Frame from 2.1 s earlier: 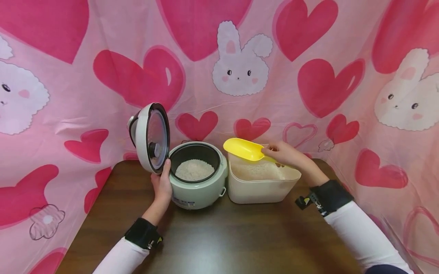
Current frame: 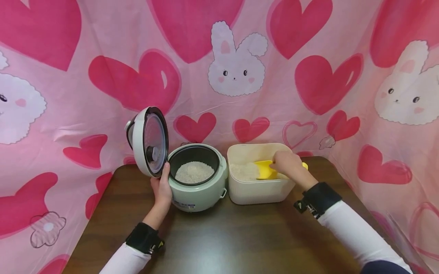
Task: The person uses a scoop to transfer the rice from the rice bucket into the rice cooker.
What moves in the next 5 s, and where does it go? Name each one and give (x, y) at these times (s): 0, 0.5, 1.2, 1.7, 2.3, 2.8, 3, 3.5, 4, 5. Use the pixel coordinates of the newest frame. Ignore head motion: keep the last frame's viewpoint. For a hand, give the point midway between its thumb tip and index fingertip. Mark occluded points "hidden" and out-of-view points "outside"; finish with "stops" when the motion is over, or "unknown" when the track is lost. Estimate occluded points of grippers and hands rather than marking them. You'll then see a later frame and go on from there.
yellow plastic scoop: (270, 170) (260, 171) (255, 169) (260, 164) (264, 158) (249, 153) (241, 152) (224, 149) (219, 149) (216, 146)
right hand: (273, 168) (263, 169) (262, 166) (270, 162) (275, 156) (259, 151) (249, 149) (230, 144) (223, 145) (222, 147)

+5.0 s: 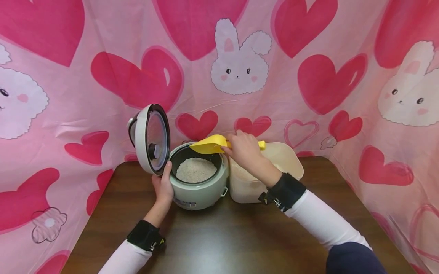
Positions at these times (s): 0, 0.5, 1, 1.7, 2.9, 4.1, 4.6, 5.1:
yellow plastic scoop: (218, 145) (219, 150) (250, 150) (282, 164) hidden (256, 171) (259, 169) (264, 159)
right hand: (224, 146) (230, 148) (260, 149) (288, 163) unknown

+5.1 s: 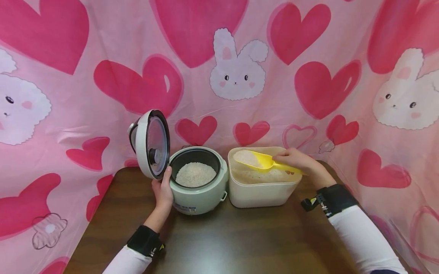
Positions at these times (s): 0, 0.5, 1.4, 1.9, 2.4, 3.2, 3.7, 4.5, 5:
yellow plastic scoop: (263, 162) (263, 160) (227, 155) (219, 154) (215, 151) (217, 153) (236, 153) (278, 168) (273, 169)
right hand: (276, 165) (275, 162) (235, 153) (224, 150) (220, 149) (227, 153) (245, 157) (285, 165) (282, 170)

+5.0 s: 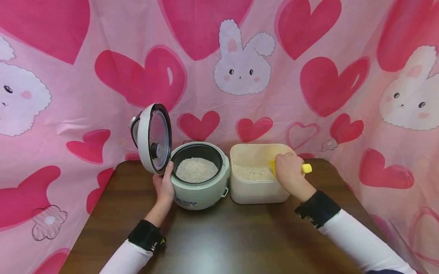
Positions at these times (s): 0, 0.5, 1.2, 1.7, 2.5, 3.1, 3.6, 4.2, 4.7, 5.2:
yellow plastic scoop: (276, 167) (276, 169) (268, 171) (261, 172) (257, 172) (263, 169) (270, 161) (258, 156) (233, 152) (219, 153)
right hand: (284, 168) (282, 169) (272, 171) (267, 172) (264, 172) (276, 168) (283, 165) (271, 159) (246, 152) (229, 152)

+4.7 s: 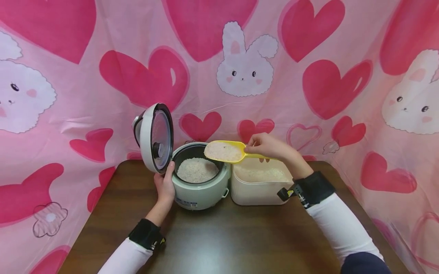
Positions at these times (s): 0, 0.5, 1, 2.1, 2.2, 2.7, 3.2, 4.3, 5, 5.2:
yellow plastic scoop: (235, 153) (221, 154) (219, 149) (221, 153) (227, 153) (254, 154) (284, 163) (278, 171) (259, 172) (258, 173)
right hand: (248, 153) (231, 153) (227, 147) (233, 155) (237, 155) (264, 156) (290, 165) (282, 169) (265, 172) (263, 173)

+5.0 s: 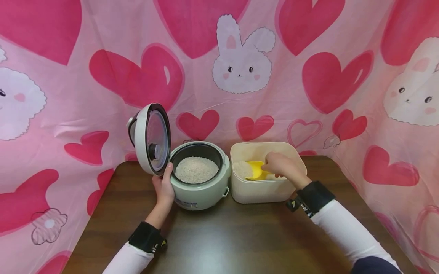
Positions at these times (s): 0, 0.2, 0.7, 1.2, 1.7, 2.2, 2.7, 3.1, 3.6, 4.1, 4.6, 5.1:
yellow plastic scoop: (259, 170) (258, 171) (258, 170) (263, 162) (270, 159) (257, 155) (233, 151) (227, 150) (223, 149) (216, 151) (217, 151) (250, 155)
right hand: (265, 170) (263, 171) (266, 168) (274, 162) (283, 160) (269, 158) (244, 153) (237, 151) (230, 149) (224, 151) (227, 152) (261, 159)

